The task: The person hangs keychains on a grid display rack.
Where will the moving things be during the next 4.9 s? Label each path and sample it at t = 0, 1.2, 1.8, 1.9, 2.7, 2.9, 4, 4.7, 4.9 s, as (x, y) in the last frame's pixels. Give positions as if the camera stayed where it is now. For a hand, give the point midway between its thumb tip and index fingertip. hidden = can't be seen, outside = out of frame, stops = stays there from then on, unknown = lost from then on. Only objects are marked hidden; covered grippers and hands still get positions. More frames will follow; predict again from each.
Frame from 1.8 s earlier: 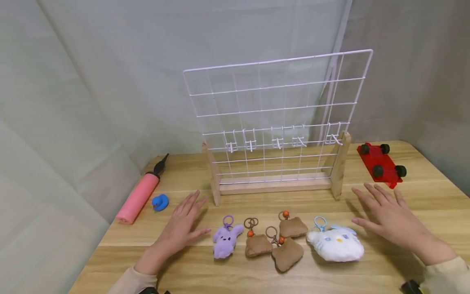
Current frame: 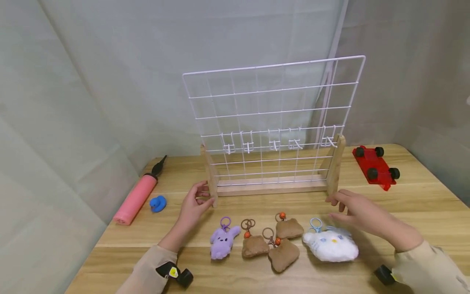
right hand: (321, 212) (308, 223) (307, 224) (307, 224) (308, 224) (307, 222) (312, 222) (320, 211) (324, 207)

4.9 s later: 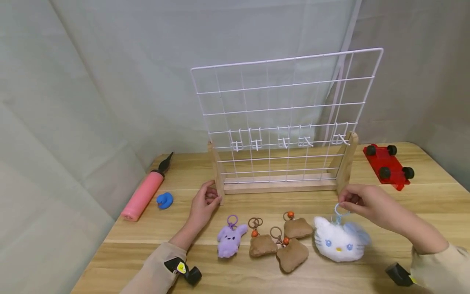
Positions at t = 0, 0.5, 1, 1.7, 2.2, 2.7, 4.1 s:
white cat plush keychain: (340, 239) (341, 201) (345, 185) (341, 170) stops
right hand: (334, 207) (344, 188) (350, 166) (348, 151) (345, 149) (342, 148) (338, 167)

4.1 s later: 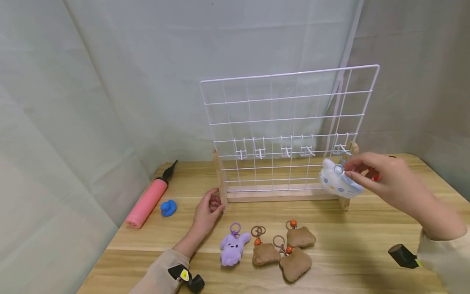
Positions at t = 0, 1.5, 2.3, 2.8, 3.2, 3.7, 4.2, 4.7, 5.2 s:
right hand: (339, 175) (285, 214) (282, 227) (285, 228) (284, 227) (285, 227) (287, 226) (289, 226) (291, 223)

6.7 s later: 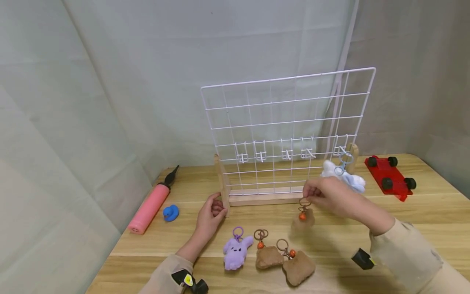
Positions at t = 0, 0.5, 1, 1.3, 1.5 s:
brown plush keychain with orange bead: (303, 220) (310, 205) (313, 192) (315, 184) (315, 178)
right hand: (299, 200) (308, 186) (312, 172) (312, 162) (313, 157)

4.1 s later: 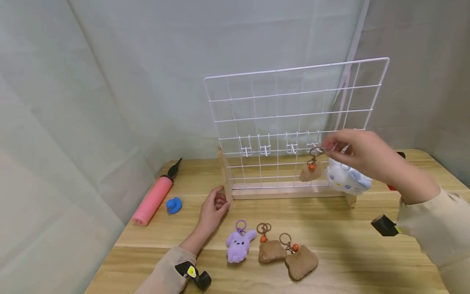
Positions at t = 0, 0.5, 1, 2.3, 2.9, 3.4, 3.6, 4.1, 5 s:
right hand: (318, 153) (314, 176) (305, 196) (282, 233) (278, 240) (278, 240) (279, 240) (280, 239) (276, 241)

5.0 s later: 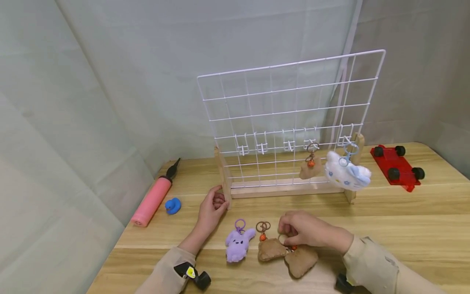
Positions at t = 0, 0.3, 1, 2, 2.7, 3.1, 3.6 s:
brown plush keychain with orange bead: (300, 260) (301, 260) (301, 260) (299, 255) (300, 228) (296, 214) (292, 199)
right hand: (275, 240) (276, 240) (278, 241) (285, 227) (291, 205) (292, 194) (290, 177)

